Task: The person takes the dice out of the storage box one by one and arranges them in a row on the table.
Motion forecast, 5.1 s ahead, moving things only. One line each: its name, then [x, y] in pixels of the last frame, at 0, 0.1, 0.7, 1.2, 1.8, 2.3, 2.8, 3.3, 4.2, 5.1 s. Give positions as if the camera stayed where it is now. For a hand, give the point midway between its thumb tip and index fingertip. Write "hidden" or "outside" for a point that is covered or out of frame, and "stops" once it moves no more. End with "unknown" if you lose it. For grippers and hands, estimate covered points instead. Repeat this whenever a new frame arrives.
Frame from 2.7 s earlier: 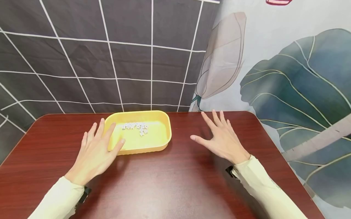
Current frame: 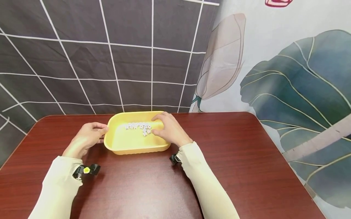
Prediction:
small white die: [149, 131] [149, 131] [149, 131] [150, 131] [150, 132] [149, 131] [150, 128] [152, 127] [161, 122] [176, 119]
right hand: [154, 126] [153, 127] [149, 129] [151, 133] [154, 135] [152, 133] [153, 130] [153, 128] [164, 124] [178, 121]

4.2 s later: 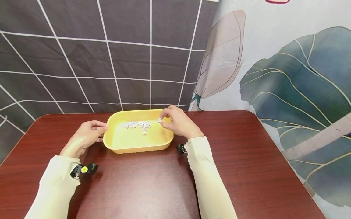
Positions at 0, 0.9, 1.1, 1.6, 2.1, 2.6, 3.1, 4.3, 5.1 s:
small white die: [160, 120] [175, 118] [177, 118] [180, 122] [181, 125] stops
right hand: [163, 122] [177, 119] [180, 120] [183, 123] [184, 126] [185, 128] [184, 129] [180, 119] [167, 119]

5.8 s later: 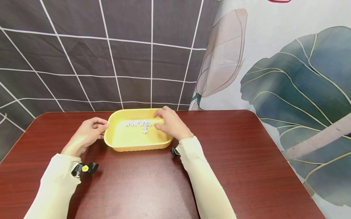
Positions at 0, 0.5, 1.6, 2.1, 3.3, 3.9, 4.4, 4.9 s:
small white die: [150, 125] [150, 125] [151, 130] [151, 131] [155, 123] [162, 120] [170, 118] [179, 117]
right hand: [156, 122] [154, 123] [156, 131] [156, 132] [157, 124] [164, 122] [172, 120] [181, 119]

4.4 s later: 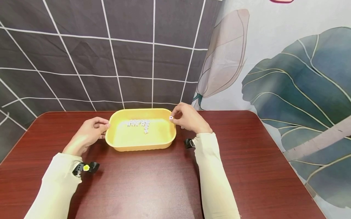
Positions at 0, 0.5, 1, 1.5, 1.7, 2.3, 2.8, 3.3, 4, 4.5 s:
small white die: [171, 118] [180, 117] [184, 119] [188, 122] [188, 124] [187, 126] stops
right hand: [173, 120] [182, 119] [187, 120] [191, 124] [190, 125] [190, 128] [189, 129] [189, 128] [185, 119] [177, 117]

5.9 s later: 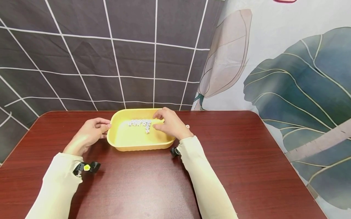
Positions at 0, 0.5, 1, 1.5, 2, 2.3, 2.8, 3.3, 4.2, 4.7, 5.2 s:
small white die: [148, 131] [148, 131] [148, 131] [148, 132] [149, 132] [149, 131] [150, 128] [156, 124] [167, 119] [175, 117] [182, 118]
right hand: [155, 123] [152, 129] [152, 133] [152, 134] [152, 134] [152, 134] [154, 130] [160, 127] [170, 121] [178, 119] [186, 119]

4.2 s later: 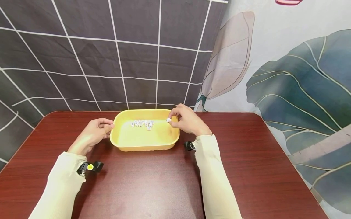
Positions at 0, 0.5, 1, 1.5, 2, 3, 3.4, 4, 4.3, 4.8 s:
small white die: [169, 120] [177, 117] [185, 119] [191, 120] [195, 123] [193, 127] [193, 127] [193, 128] [193, 128] hidden
right hand: [173, 122] [180, 120] [188, 120] [195, 122] [198, 125] [197, 129] [197, 128] [191, 121] [186, 120] [177, 119]

